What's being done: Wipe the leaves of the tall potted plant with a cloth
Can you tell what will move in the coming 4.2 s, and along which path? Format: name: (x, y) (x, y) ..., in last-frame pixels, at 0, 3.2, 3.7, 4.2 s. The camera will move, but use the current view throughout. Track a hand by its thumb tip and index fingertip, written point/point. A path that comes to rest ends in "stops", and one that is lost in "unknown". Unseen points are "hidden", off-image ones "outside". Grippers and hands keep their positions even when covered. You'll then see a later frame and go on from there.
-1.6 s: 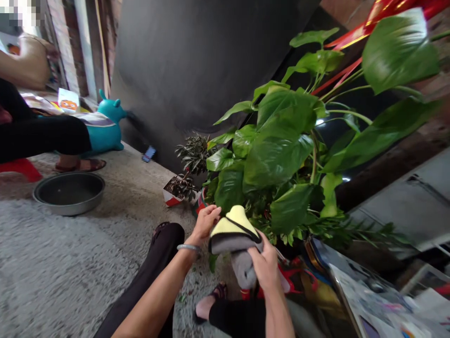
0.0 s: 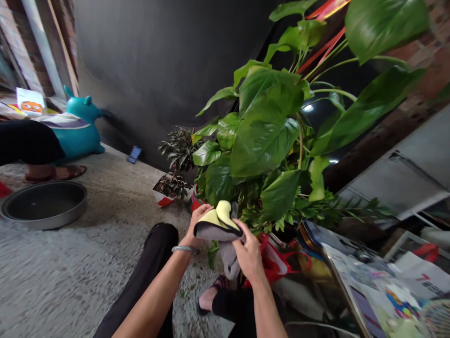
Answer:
yellow and grey cloth: (221, 231) (250, 276) (264, 242) (249, 233)
right hand: (236, 237)/(230, 218) (266, 283)/(263, 267) (289, 247)/(286, 232) (274, 232)/(266, 211)

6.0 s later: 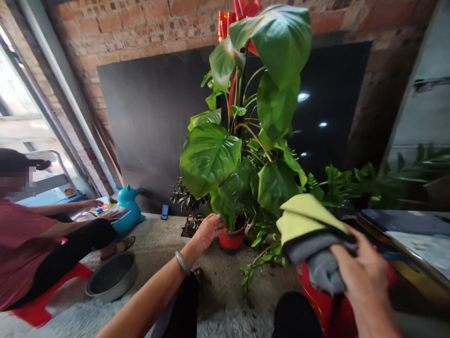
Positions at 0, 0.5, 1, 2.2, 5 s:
yellow and grey cloth: hidden (294, 234) (239, 277) (299, 226) (240, 248)
left hand: (223, 215)/(219, 217) (225, 220)/(226, 220) (225, 255)/(234, 262) (281, 231)/(284, 209) (231, 250)/(237, 231)

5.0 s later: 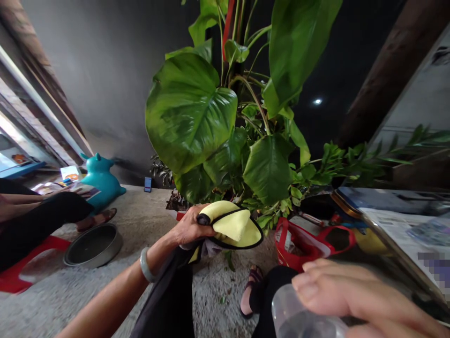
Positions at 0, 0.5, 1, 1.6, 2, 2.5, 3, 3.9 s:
yellow and grey cloth: (226, 228) (224, 231) (224, 231) (227, 226) (237, 225) (269, 250) (290, 235) (343, 197)
small clear plastic container: hidden hidden (394, 253) (418, 230) (417, 228) hidden hidden hidden
left hand: (216, 231)/(224, 210) (214, 234)/(222, 212) (218, 232)/(219, 219) (223, 224)/(216, 214) (234, 225)/(230, 211) (267, 274)/(265, 237) (243, 201)/(243, 184) (245, 187)/(240, 188)

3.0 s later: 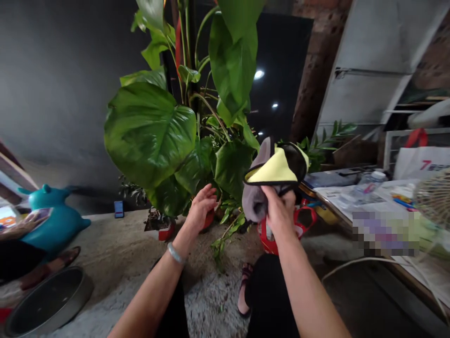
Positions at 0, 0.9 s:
yellow and grey cloth: (258, 223) (285, 183)
left hand: (217, 203)/(216, 188) (218, 191)/(215, 192)

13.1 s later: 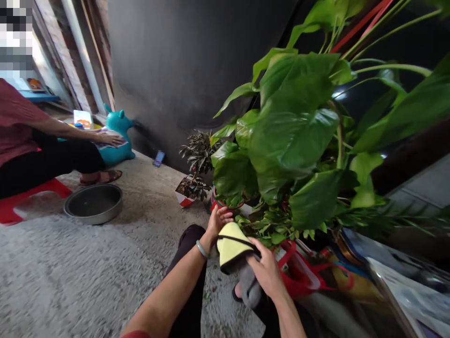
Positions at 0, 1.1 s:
yellow and grey cloth: (237, 253) (272, 251)
left hand: (217, 204)/(228, 207) (237, 203)/(235, 210)
right hand: (250, 250)/(246, 236) (284, 245)/(289, 232)

